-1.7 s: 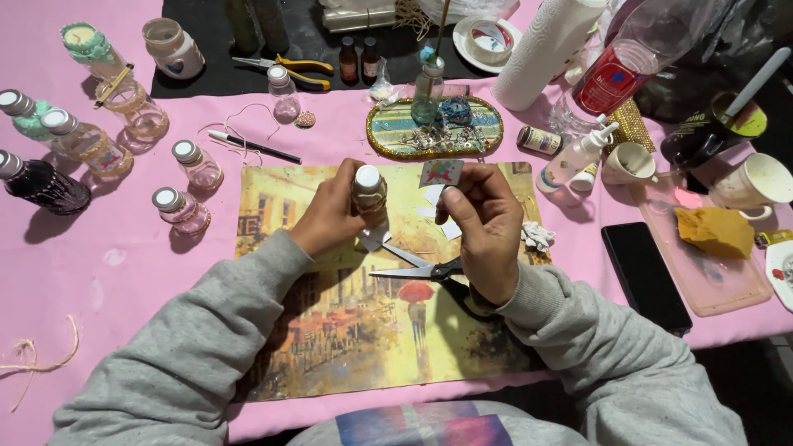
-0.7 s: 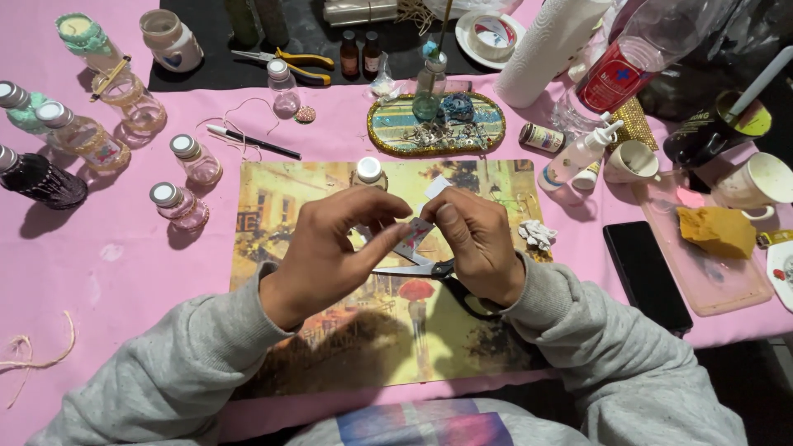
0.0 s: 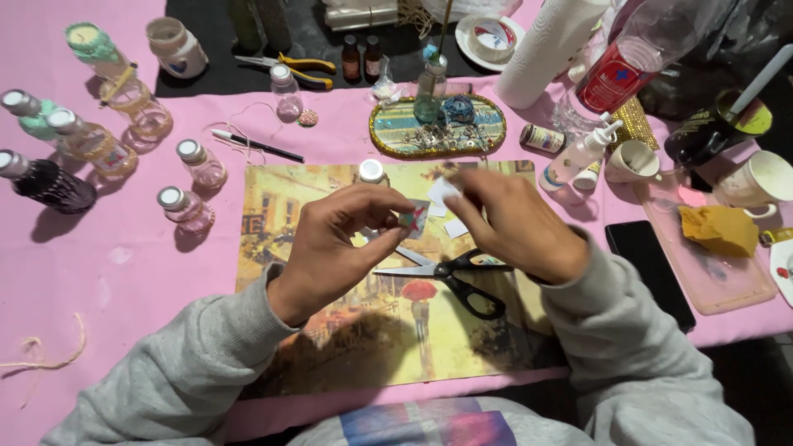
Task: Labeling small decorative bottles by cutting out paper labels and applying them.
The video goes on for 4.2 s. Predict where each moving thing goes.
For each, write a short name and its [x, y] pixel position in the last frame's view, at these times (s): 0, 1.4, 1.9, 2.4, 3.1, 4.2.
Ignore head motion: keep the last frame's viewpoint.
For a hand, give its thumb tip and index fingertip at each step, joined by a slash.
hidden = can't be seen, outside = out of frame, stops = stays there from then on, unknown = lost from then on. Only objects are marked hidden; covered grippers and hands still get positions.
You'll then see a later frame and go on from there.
small paper label with colorful print: [414, 218] [393, 195] stops
black-handled scissors: [441, 269] [470, 237] [423, 250] stops
left hand: [403, 231]/[414, 207] [384, 223]/[388, 184] stops
right hand: [449, 199]/[450, 186] [459, 281]/[456, 253] [424, 296]/[405, 257] [418, 291]/[408, 262] stops

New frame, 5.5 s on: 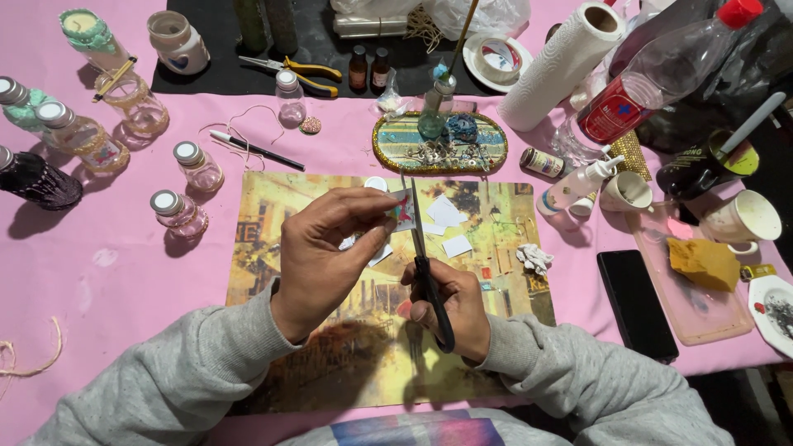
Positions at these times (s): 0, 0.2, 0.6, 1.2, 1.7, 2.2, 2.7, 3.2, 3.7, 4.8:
right hand: [417, 309]/[406, 280] [415, 308]/[406, 281] [417, 308]/[406, 280] [419, 310]/[407, 279] [413, 309]/[407, 281] [415, 308]/[406, 281] [413, 306]/[407, 282] [406, 303]/[409, 283] [403, 304]/[409, 289] [426, 293]/[413, 280]

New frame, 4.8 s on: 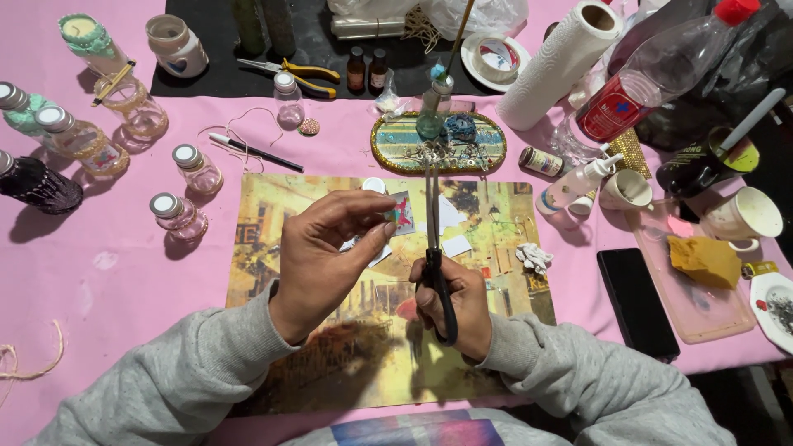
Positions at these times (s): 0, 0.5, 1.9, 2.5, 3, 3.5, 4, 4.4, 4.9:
small paper label with colorful print: [401, 213] [402, 265] [412, 229] [409, 231] [398, 218] stops
black-handled scissors: [434, 258] [472, 213] [490, 207] [488, 210] [438, 242] [421, 266] stops
left hand: [389, 231]/[394, 201] [390, 238]/[389, 208] [413, 260]/[401, 244] [395, 248]/[393, 234] [397, 238]/[392, 209] [395, 234]/[397, 201] stops
right hand: [425, 293]/[413, 280] [427, 248]/[440, 215] [437, 241]/[454, 213] [434, 244]/[451, 218] [417, 270]/[414, 251] [427, 320]/[397, 281] [424, 318]/[400, 276] stops

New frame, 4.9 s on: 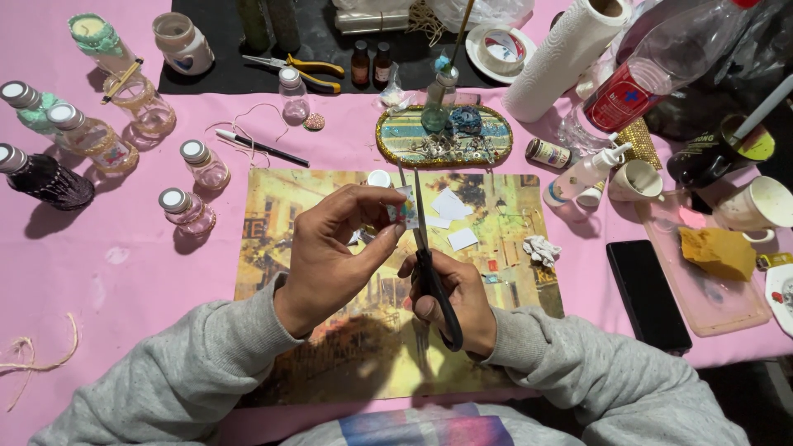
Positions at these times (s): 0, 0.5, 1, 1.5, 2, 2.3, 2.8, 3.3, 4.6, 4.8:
small glass bottle with silver cap and brown-gold decoration: [379, 181] [379, 181] [379, 181] [379, 181] [379, 181] [379, 181] [379, 181] [379, 181] [391, 207] [395, 220]
small paper label with colorful print: [401, 208] [402, 209] [401, 208] [401, 210] [401, 210] [402, 210] [399, 196] [416, 213] [450, 198] [448, 233]
black-handled scissors: [424, 258] [423, 256] [423, 256] [424, 256] [424, 256] [433, 248] [482, 262] [474, 276] [455, 272] [455, 272]
left hand: [401, 230]/[404, 197] [400, 229]/[403, 197] [399, 229]/[403, 196] [399, 228]/[402, 197] [400, 229]/[403, 198] [400, 230]/[400, 198] [359, 207]/[355, 153] [347, 221]/[366, 174] [399, 216]/[394, 182] [385, 216]/[401, 192]
right hand: [425, 307]/[404, 270] [422, 303]/[406, 274] [416, 298]/[410, 282] [411, 299]/[411, 285] [407, 296]/[413, 286] [415, 283]/[420, 283] [472, 296]/[503, 266] [493, 289]/[496, 272] [469, 180]/[454, 189] [470, 221]/[464, 220]

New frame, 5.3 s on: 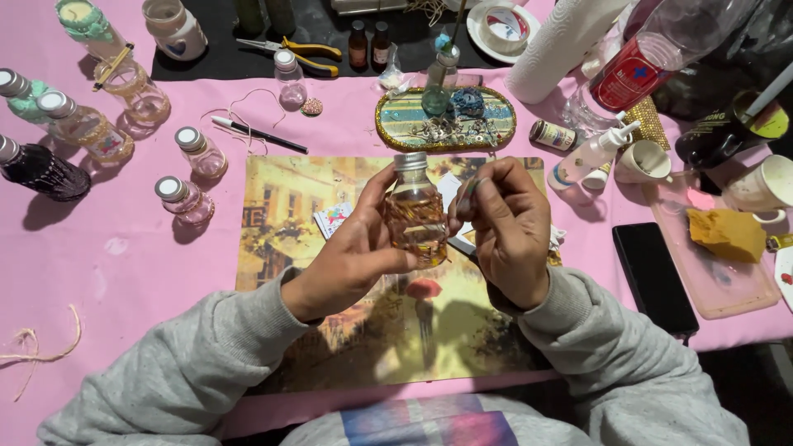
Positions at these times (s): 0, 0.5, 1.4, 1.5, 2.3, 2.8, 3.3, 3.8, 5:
small glass bottle with silver cap and brown-gold decoration: [416, 214] [424, 196] [418, 189] [418, 189] [421, 191] [421, 191] [369, 175] stops
small paper label with colorful print: [466, 198] [471, 199] [436, 230] [434, 229] [429, 227] [428, 225] [463, 210] [425, 196] [432, 192]
left hand: [418, 257]/[408, 160] [425, 248]/[418, 162] [420, 243]/[420, 160] [419, 248]/[418, 161] [423, 251]/[421, 163] [422, 250]/[423, 165] [384, 203]/[368, 130] [404, 208]/[359, 134] [400, 198]/[426, 175]
right hand: [491, 184]/[480, 182] [492, 189]/[486, 187] [457, 215]/[455, 211] [455, 214]/[454, 209] [451, 212]/[454, 212] [452, 211]/[453, 211] [486, 179]/[466, 199] [441, 198]/[446, 192] [448, 182]/[432, 176]

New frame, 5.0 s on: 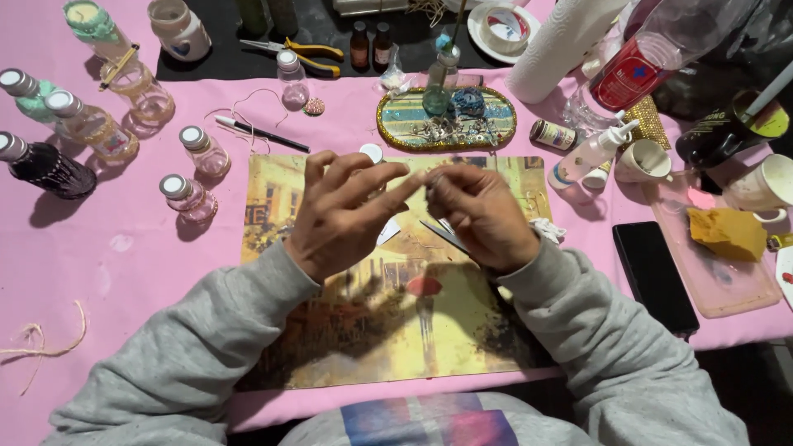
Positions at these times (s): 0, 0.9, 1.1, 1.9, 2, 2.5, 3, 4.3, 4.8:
small paper label with colorful print: [430, 191] hidden hidden hidden hidden hidden hidden hidden [402, 210]
small white paper piece: [434, 208] [434, 208] [434, 208] [421, 225] stops
left hand: [397, 197]/[422, 174] [382, 239]/[385, 228] [379, 241]/[374, 238] [359, 234]/[359, 231] [358, 229]/[361, 225] [358, 227]/[357, 224] [357, 220]/[357, 217] [396, 207]/[382, 185] [400, 211]/[381, 186]
right hand: [446, 181]/[430, 175] [456, 203]/[449, 193] [448, 210]/[445, 201] [421, 215]/[420, 195] [426, 206]/[423, 189] [421, 201]/[417, 196] [413, 210]/[413, 205] [403, 208]/[404, 213] [429, 198]/[426, 198]

